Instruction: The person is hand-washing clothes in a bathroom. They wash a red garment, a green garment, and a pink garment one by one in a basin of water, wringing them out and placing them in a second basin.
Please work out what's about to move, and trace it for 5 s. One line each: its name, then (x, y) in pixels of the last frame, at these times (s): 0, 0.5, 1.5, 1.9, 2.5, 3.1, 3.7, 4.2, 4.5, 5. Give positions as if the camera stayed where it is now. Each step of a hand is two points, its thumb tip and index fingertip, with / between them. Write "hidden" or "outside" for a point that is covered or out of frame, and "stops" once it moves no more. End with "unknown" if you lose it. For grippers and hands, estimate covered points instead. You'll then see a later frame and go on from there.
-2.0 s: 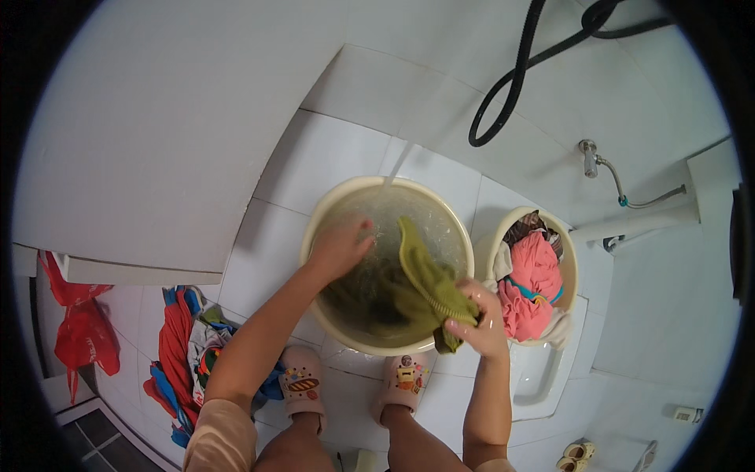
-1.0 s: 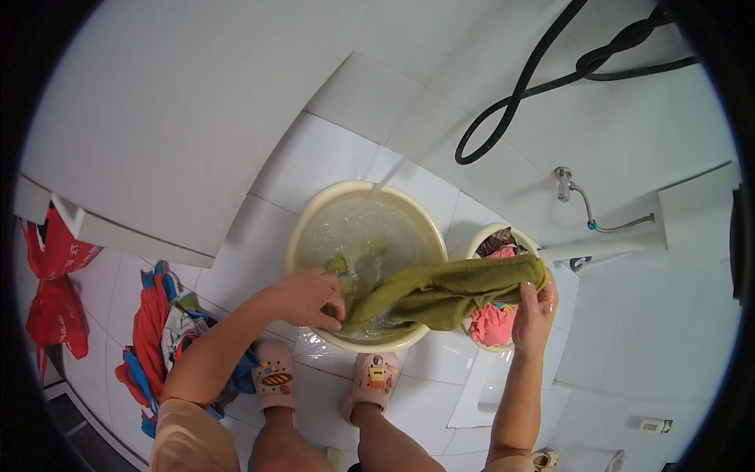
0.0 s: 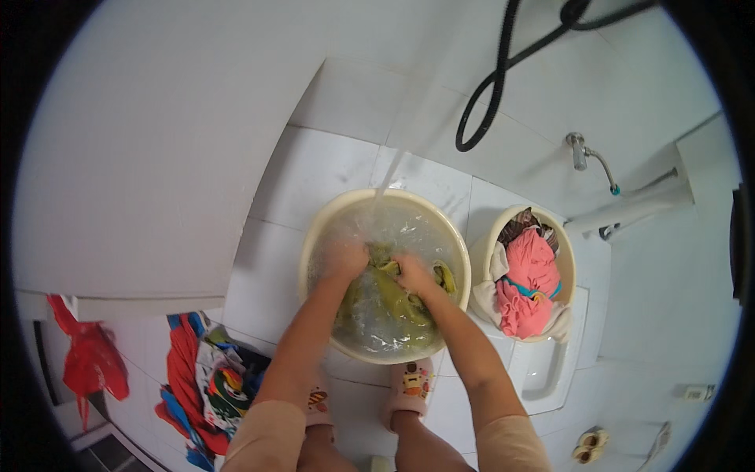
olive green garment: (387, 295) (405, 276) (377, 279) (388, 280) (369, 296) (385, 292) (393, 305) (516, 325) (385, 297) (372, 292)
left hand: (368, 250)/(357, 242) (368, 225)/(400, 225) (358, 228)/(380, 231) (368, 232)/(383, 236) (350, 241)/(354, 240) (361, 251)/(364, 256) (386, 242)/(383, 228) unknown
right hand: (394, 273)/(395, 255) (343, 296)/(347, 275) (386, 268)/(396, 247) (359, 252)/(373, 234) (375, 259)/(384, 250) (391, 250)/(402, 237) (436, 241)/(432, 228) unknown

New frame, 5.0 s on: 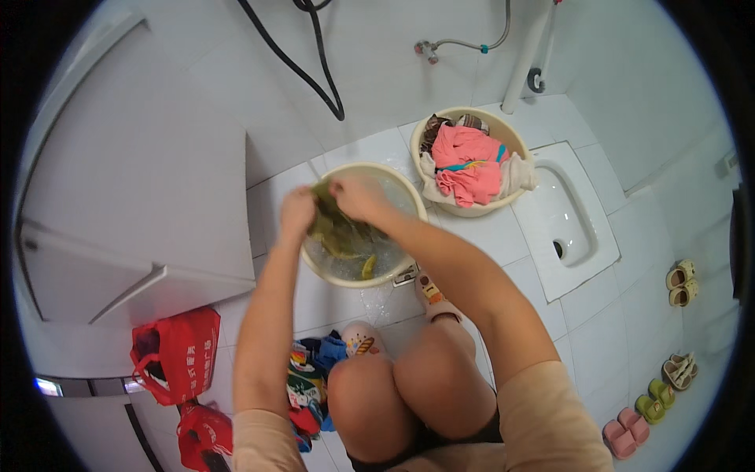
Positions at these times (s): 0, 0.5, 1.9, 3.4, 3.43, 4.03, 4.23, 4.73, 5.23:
olive green garment: (340, 230) (327, 216) (455, 228) (354, 171) (343, 174) (400, 262) (397, 247) (383, 243) (401, 265)
left hand: (318, 196)/(322, 199) (247, 96)/(265, 93) (389, 250)/(384, 240) (303, 137)/(310, 121) (297, 136)/(304, 121) (356, 222)/(354, 222) (325, 209)/(346, 209) (318, 202)/(338, 197) (347, 210)/(350, 217)
right hand: (345, 197)/(343, 196) (253, 150)/(251, 94) (553, 129)/(566, 95) (341, 258)/(334, 220) (339, 258)/(331, 223) (381, 232)/(374, 213) (354, 240)/(344, 231) (335, 237)/(335, 223) (379, 235)/(376, 224)

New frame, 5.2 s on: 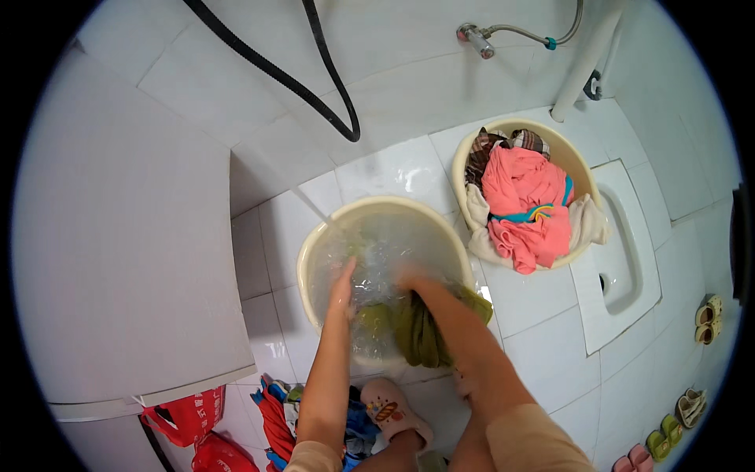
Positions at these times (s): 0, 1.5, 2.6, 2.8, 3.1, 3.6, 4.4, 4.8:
olive green garment: (415, 321) (387, 299) (397, 324) (383, 308) (386, 321) (395, 331) (382, 324) (391, 334)
left hand: (347, 258)/(350, 259) (317, 252)/(344, 246) (307, 253)/(326, 249) (313, 250)/(345, 241) (305, 261)/(325, 252) (318, 258)/(328, 255) (306, 260)/(332, 249) (331, 264)/(320, 259)
right hand: (387, 283)/(382, 266) (335, 334)/(322, 323) (350, 289)/(339, 281) (323, 341)/(315, 329) (322, 308)/(321, 290) (367, 286)/(363, 279) (336, 283)/(340, 267) (372, 301)/(363, 286)

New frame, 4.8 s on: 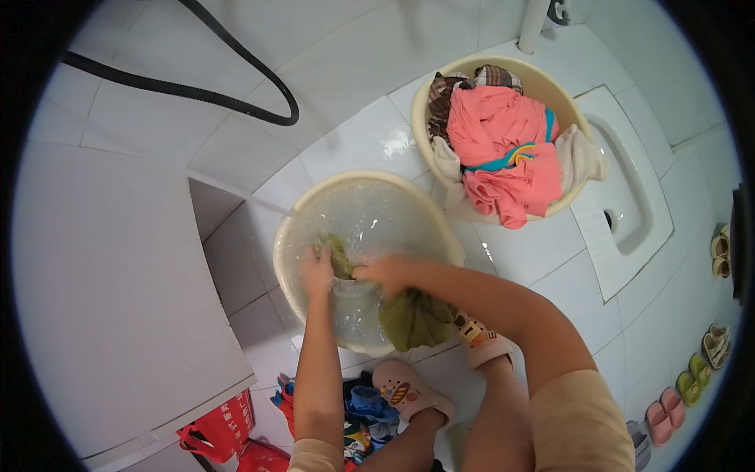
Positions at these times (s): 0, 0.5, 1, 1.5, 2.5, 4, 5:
olive green garment: (403, 309) (369, 278) (391, 286) (397, 292) (453, 229) (381, 269) (314, 375)
left hand: (330, 245)/(319, 242) (299, 249)/(332, 233) (317, 245)/(332, 239) (308, 240)/(332, 232) (389, 251)/(373, 248) (319, 244)/(319, 241) (328, 362)/(201, 309)
right hand: (377, 278)/(365, 263) (319, 345)/(312, 331) (358, 228)/(362, 218) (334, 305)/(323, 296) (501, 203)/(504, 181) (403, 266)/(384, 244) (222, 362)/(243, 289)

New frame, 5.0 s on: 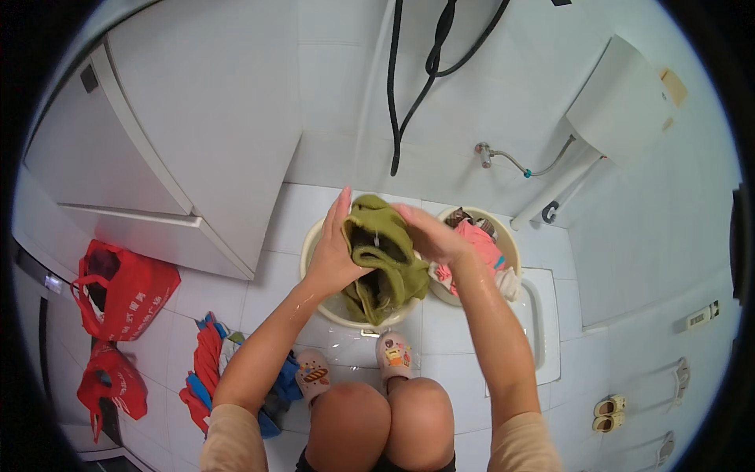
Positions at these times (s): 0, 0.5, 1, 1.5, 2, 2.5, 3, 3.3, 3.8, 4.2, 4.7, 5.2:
olive green garment: (382, 257) (380, 298) (393, 224) (368, 241) (372, 285) (356, 272) (388, 195) (370, 249) (356, 291) (395, 241) (506, 279) (438, 349)
left hand: (382, 261)/(354, 197) (345, 298)/(352, 285) (347, 120)/(354, 121) (337, 211)/(336, 208) (329, 306)/(331, 297) (350, 245)/(348, 239) (415, 38)/(412, 40) (387, 188)/(381, 185) (331, 285)/(327, 291) (338, 285)/(353, 295) (356, 255)/(386, 238) (450, 289)/(459, 274)
right hand: (399, 212)/(375, 208) (367, 313)/(363, 275) (445, 149)/(438, 148) (393, 214)/(395, 212) (361, 299)/(357, 289) (365, 259)/(364, 254) (396, 109)/(421, 70) (368, 215)/(383, 178) (362, 300)/(364, 280) (390, 185)/(401, 153) (704, 222)/(685, 185) (473, 361)/(489, 314)

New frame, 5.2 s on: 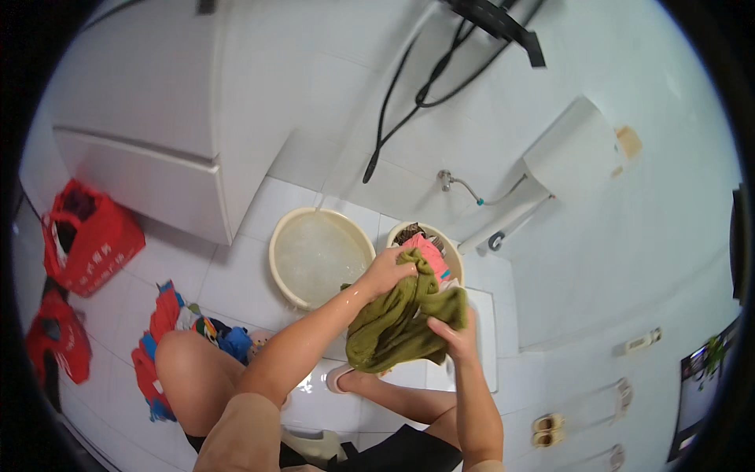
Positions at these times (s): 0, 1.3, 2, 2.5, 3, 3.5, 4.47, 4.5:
olive green garment: (399, 319) (368, 316) (403, 313) (410, 331) (404, 338) (375, 356) (409, 321) (413, 324)
left hand: (412, 270)/(420, 261) (347, 301)/(366, 309) (409, 320)/(413, 308) (417, 381)/(423, 370) (411, 400)/(412, 395) (369, 412)/(376, 408) (434, 358)/(440, 334) (436, 338)/(438, 306)
right hand: (430, 327)/(444, 291) (398, 328)/(407, 294) (417, 294)/(403, 289) (411, 302)/(397, 289) (408, 304)/(393, 296) (367, 315)/(357, 317) (428, 290)/(422, 283) (437, 287)/(430, 280)

